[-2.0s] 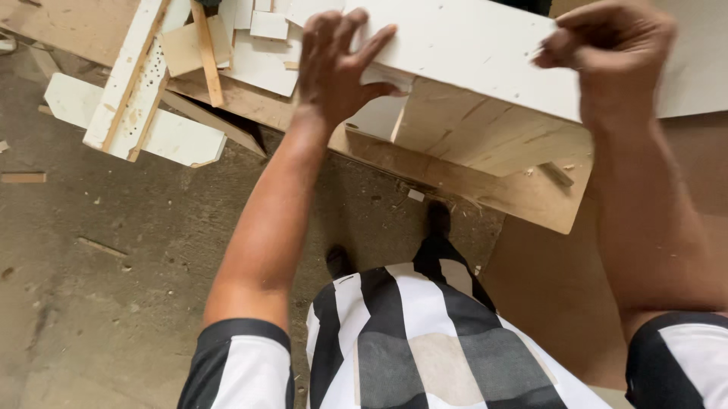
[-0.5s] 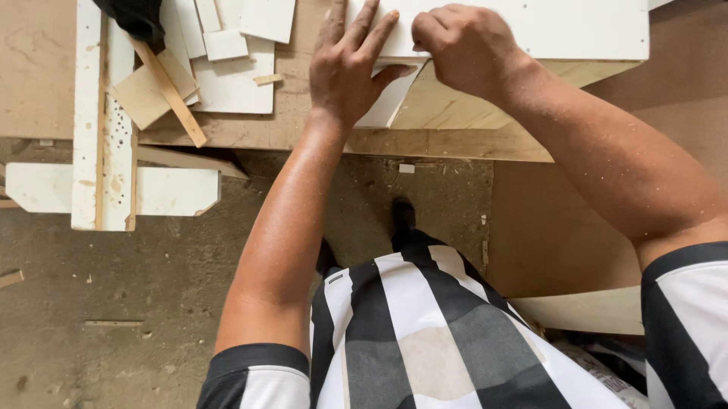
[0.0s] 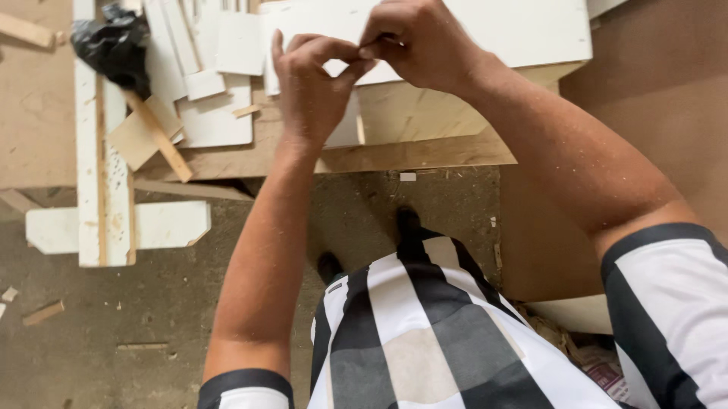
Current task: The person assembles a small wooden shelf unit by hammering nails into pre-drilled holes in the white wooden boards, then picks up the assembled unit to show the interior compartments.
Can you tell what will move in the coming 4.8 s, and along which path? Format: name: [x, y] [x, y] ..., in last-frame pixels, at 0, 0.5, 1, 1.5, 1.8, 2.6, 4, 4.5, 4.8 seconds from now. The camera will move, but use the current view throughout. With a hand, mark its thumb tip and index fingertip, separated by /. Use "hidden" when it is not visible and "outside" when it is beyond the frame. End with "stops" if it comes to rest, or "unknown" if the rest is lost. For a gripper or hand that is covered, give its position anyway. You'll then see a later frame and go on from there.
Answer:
hammer with wooden handle: [517, 120] [517, 120] [553, 87] [617, 29] [557, 66] [444, 99] [333, 93] [352, 102] [324, 112]
small metal nail: [364, 52] outside outside [322, 93] [290, 110] [291, 108] [292, 115] [298, 124] [298, 124]
left hand: [371, 59]/[360, 58] [448, 19]/[447, 15] [431, 14]/[423, 10] [324, 94]/[314, 94] [319, 97]/[309, 94] [322, 91]/[313, 89] [324, 102]/[316, 104] [327, 130]/[308, 76] [332, 142]/[314, 55]

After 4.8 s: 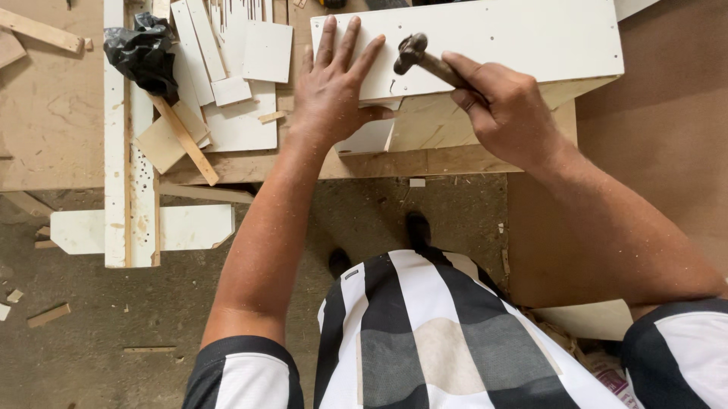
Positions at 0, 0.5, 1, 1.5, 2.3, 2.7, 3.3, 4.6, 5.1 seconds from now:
hammer with wooden handle: [439, 69] [437, 76] [459, 52] [457, 72] [475, 59] [439, 84] [433, 95] [480, 70] [452, 70]
left hand: [390, 123]/[382, 36] [388, 119]/[389, 37] [389, 119]/[389, 38] [391, 121]/[391, 40] [391, 124]/[390, 43] [393, 124]/[393, 44] [394, 125]/[394, 46] [399, 137]/[392, 53] [403, 135]/[395, 53]
right hand: [457, 91]/[448, 59] [462, 87]/[454, 53] [464, 81]/[454, 60] [464, 97]/[460, 67] [469, 92]/[458, 63] [456, 106]/[449, 73] [459, 103]/[453, 71] [480, 104]/[462, 77] [481, 88]/[471, 59]

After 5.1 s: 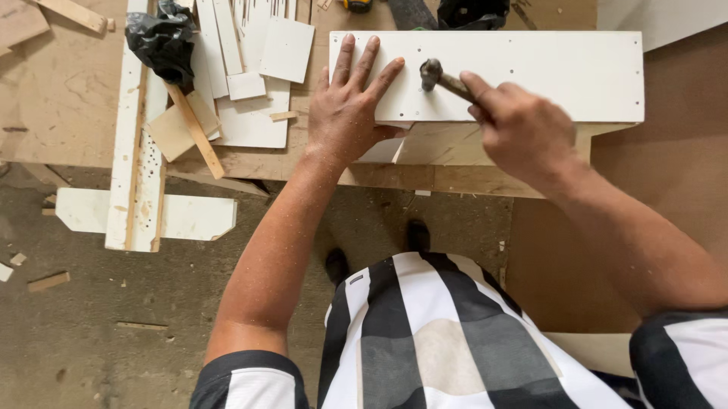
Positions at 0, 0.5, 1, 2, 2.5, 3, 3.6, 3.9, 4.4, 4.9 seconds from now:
hammer with wooden handle: [455, 87] [488, 28] [608, 70] [579, 68] [602, 22] [630, 25] [655, 71] [662, 95] [700, 109] [530, 164]
left hand: [405, 145]/[404, 65] [410, 149]/[403, 66] [446, 162]/[425, 84] [483, 147]/[454, 82] [486, 160]/[455, 81] [503, 165]/[469, 80] [547, 166]/[549, 77] [548, 164]/[548, 76] [548, 160]/[546, 74] [464, 154]/[456, 84]
right hand: [482, 108]/[475, 78] [505, 51]/[496, 30] [618, 93]/[609, 74] [582, 92]/[582, 59] [593, 56]/[596, 20] [619, 57]/[617, 29] [648, 98]/[654, 66] [656, 125]/[660, 88] [674, 140]/[686, 105] [529, 172]/[527, 155]

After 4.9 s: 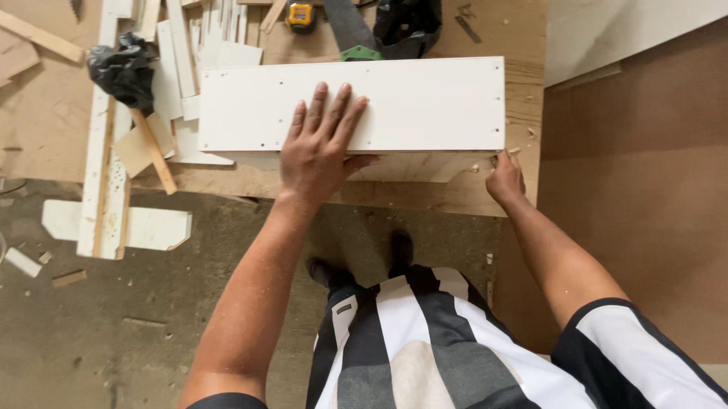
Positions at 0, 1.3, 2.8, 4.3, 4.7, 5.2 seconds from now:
white wooden shelf unit: [358, 117] [327, 140] [294, 114] [405, 136] [420, 137] [413, 130]
hammer with wooden handle: [498, 165] [368, 251] stops
left hand: [380, 163]/[361, 97] [231, 127]/[246, 120] [295, 94]/[296, 100] [307, 135]/[281, 89] [318, 137]/[307, 112] [303, 141]/[303, 121]
right hand: [499, 173]/[499, 154] [500, 91]/[496, 83] [476, 150]/[467, 138] [553, 134]/[529, 102] [555, 150]/[529, 115] [558, 153]/[521, 121]

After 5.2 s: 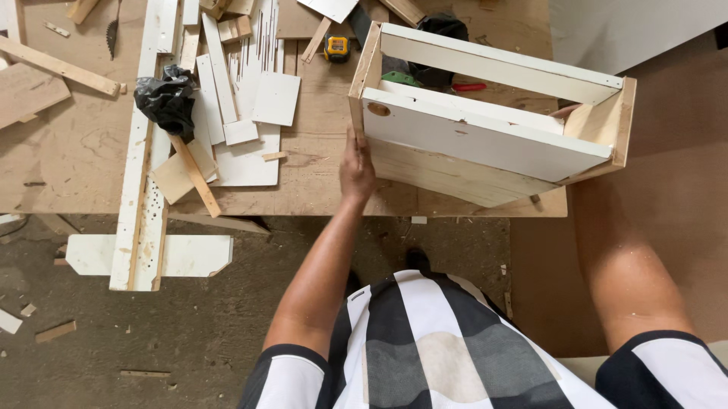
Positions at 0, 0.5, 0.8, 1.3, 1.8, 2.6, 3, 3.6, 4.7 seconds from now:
white wooden shelf unit: [487, 116] [470, 116] [462, 117] [404, 115] [354, 118] [300, 115] [291, 125] [278, 113] [287, 97]
left hand: [363, 141]/[352, 127] [376, 143]/[349, 143] [378, 129]/[356, 115] [337, 100]/[331, 95] [306, 173]/[309, 142] [213, 177]/[216, 159] [193, 180]/[190, 169] [157, 151]/[134, 169] [189, 163]/[166, 174]
right hand: [601, 130]/[566, 108] [594, 133]/[562, 113] [576, 152]/[554, 121] [512, 157]/[484, 153] [423, 194]/[410, 194] [330, 190]/[324, 192] [379, 18]/outside outside [302, 184]/[279, 170]

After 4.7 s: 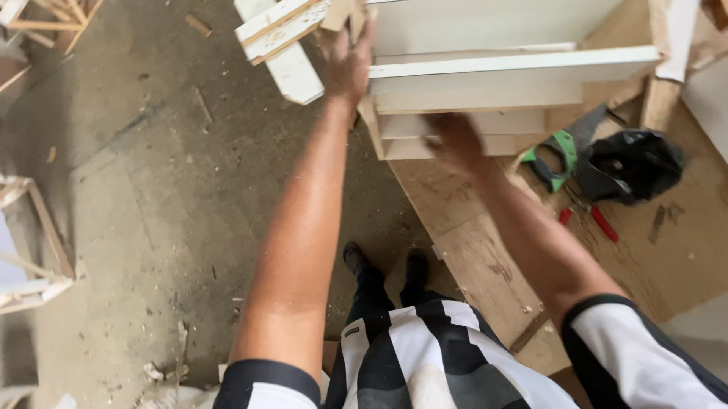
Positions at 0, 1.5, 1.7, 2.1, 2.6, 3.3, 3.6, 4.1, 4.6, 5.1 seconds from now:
white wooden shelf unit: [495, 70] [419, 122] [381, 115] [321, 93] [234, 72] [123, 53] [71, 37] outside outside outside
left hand: [375, 32]/[356, 22] [315, 178]/[309, 154] [291, 185]/[289, 165] [249, 175]/[219, 147] [127, 153]/[135, 142] outside/[27, 100] outside outside outside outside
right hand: [422, 141]/[422, 113] [519, 49]/[530, 43] outside outside/[381, 15] [322, 3]/[302, 11] outside outside outside outside [10, 9]/[8, 14]

